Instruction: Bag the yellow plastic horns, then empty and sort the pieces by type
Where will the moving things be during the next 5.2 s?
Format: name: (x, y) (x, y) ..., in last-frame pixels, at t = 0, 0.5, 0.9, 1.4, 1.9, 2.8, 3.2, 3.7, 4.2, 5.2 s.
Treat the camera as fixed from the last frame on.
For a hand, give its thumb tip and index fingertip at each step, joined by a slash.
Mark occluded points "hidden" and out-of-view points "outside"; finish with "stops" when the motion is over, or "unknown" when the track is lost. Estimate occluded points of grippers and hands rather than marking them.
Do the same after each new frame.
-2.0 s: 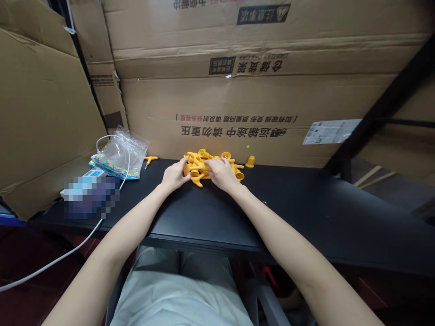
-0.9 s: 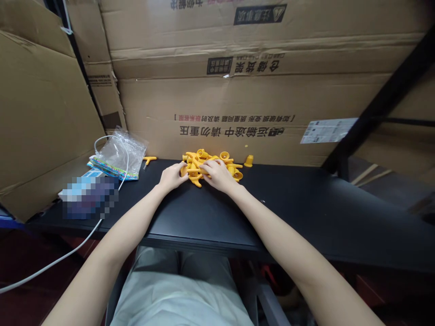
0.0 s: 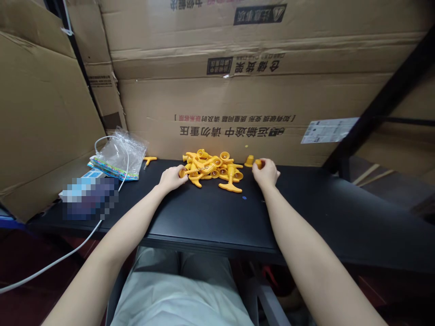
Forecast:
yellow T-handle corkscrew: (184, 172) (184, 173) (183, 172) (180, 168) (177, 164) (171, 162) (165, 159) (159, 159) (154, 156) (151, 159)
left hand: (186, 176)/(186, 171) (186, 176)/(186, 172) (186, 175)/(186, 170) (183, 171)/(183, 168) (177, 169)/(178, 167) (173, 167)/(176, 165) (168, 166)/(169, 159) (163, 168)/(164, 159) (156, 169)/(157, 161) (157, 168)/(155, 163)

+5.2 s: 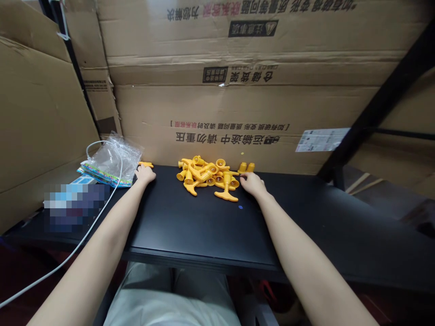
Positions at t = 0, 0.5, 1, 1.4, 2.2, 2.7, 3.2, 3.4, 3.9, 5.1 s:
yellow plastic horn-shaped sleeve: hidden (237, 176) (235, 170) (233, 165) (202, 172) (201, 173) (202, 173) (200, 174) (201, 174) (251, 176)
yellow T-handle corkscrew: hidden hidden hidden (220, 152) (185, 169) (184, 170) (185, 171) (184, 172) (184, 171) (180, 173)
right hand: (241, 178)/(238, 177) (231, 178)/(231, 180) unknown

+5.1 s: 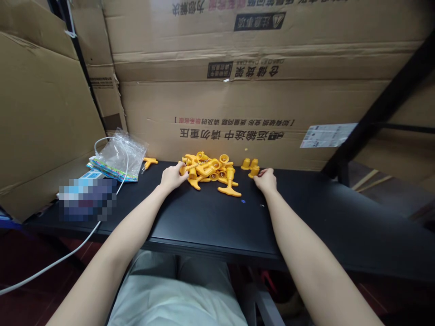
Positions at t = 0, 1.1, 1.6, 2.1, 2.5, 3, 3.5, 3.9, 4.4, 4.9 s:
yellow plastic horn-shaped sleeve: (254, 171) (238, 163) stops
yellow T-handle corkscrew: (184, 168) (177, 165) (166, 157) (159, 158) (156, 159) (157, 160) (158, 162) stops
yellow plastic horn-shaped sleeve: (230, 175) (230, 175) (230, 175) (230, 175) (230, 175) (230, 175) (230, 175) (230, 175) (232, 169) (234, 161)
yellow T-handle corkscrew: (229, 191) (229, 191) (229, 191) (229, 191) (229, 191) (229, 191) (229, 191) (229, 191) (234, 174) (241, 152)
left hand: (186, 173)/(185, 167) (177, 170)/(179, 165) (167, 165)/(172, 156) unknown
right hand: (254, 176)/(259, 171) (238, 174)/(237, 172) (234, 173)/(233, 170) stops

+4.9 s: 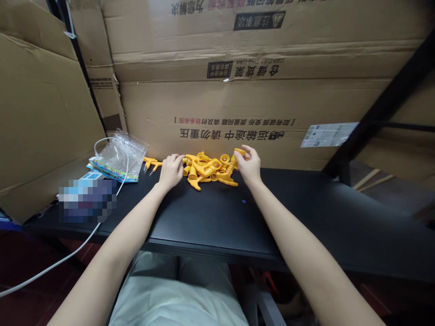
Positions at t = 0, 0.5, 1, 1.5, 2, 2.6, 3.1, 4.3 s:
yellow plastic horn-shaped sleeve: (235, 161) (208, 164) (206, 165) (206, 168) (223, 162) (255, 172) (245, 168) (239, 167)
yellow T-handle corkscrew: (241, 152) (189, 162) (185, 163) (185, 167) (183, 168) (174, 164) (158, 162) (152, 156)
left hand: (181, 164)/(185, 157) (189, 170)/(189, 160) (183, 168)/(185, 156) (186, 171)/(188, 161) (186, 171)/(185, 162) (177, 166)/(175, 163) (164, 165)/(164, 159) (153, 164)/(155, 156)
right hand: (234, 152)/(239, 149) (206, 161)/(216, 162) (204, 170)/(208, 163) (204, 174)/(202, 166) (220, 164)/(218, 160) (253, 172)/(260, 170) (243, 177)/(243, 174) (240, 176)/(235, 173)

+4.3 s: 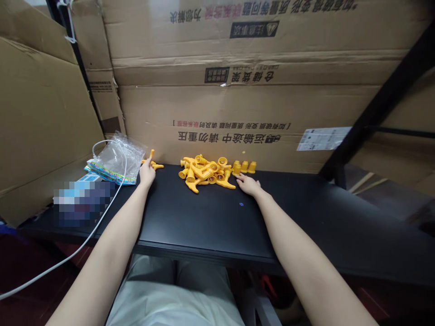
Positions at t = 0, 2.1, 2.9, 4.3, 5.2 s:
yellow plastic horn-shaped sleeve: (227, 174) (227, 174) (228, 173) (202, 175) (202, 172)
yellow T-handle corkscrew: (226, 184) (226, 184) (226, 184) (187, 173) (187, 170)
left hand: (151, 167)/(153, 159) (154, 175)/(156, 166) (155, 174)/(157, 169) (188, 178)/(189, 171) (188, 176)/(189, 169)
right hand: (238, 179)/(233, 175) (238, 178)/(235, 175) (231, 182)/(222, 180) (201, 178)/(199, 175) (201, 177)/(198, 172)

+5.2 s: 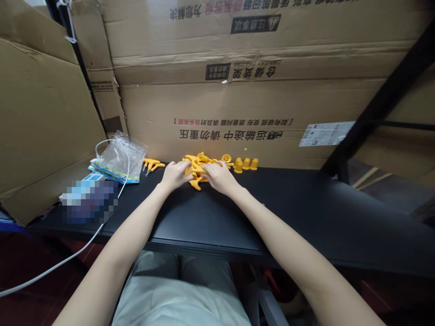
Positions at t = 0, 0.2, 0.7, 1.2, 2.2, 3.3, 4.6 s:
yellow plastic horn-shaped sleeve: (204, 169) (204, 170) (205, 169) (205, 171) (205, 172) (260, 172) (245, 169)
yellow T-handle corkscrew: (190, 168) (190, 168) (190, 169) (188, 170) (190, 171) (178, 167) (152, 163)
left hand: (190, 174)/(191, 167) (191, 174)/(192, 167) (193, 176)/(193, 168) (190, 176)/(189, 169) (192, 177)/(189, 173) (178, 172)/(181, 168) (157, 175)/(158, 167)
right hand: (203, 174)/(200, 170) (204, 175)/(202, 173) (208, 169)/(205, 170) (205, 174)/(204, 172) (206, 173)/(202, 170) (258, 171)/(261, 169) (244, 177)/(242, 174)

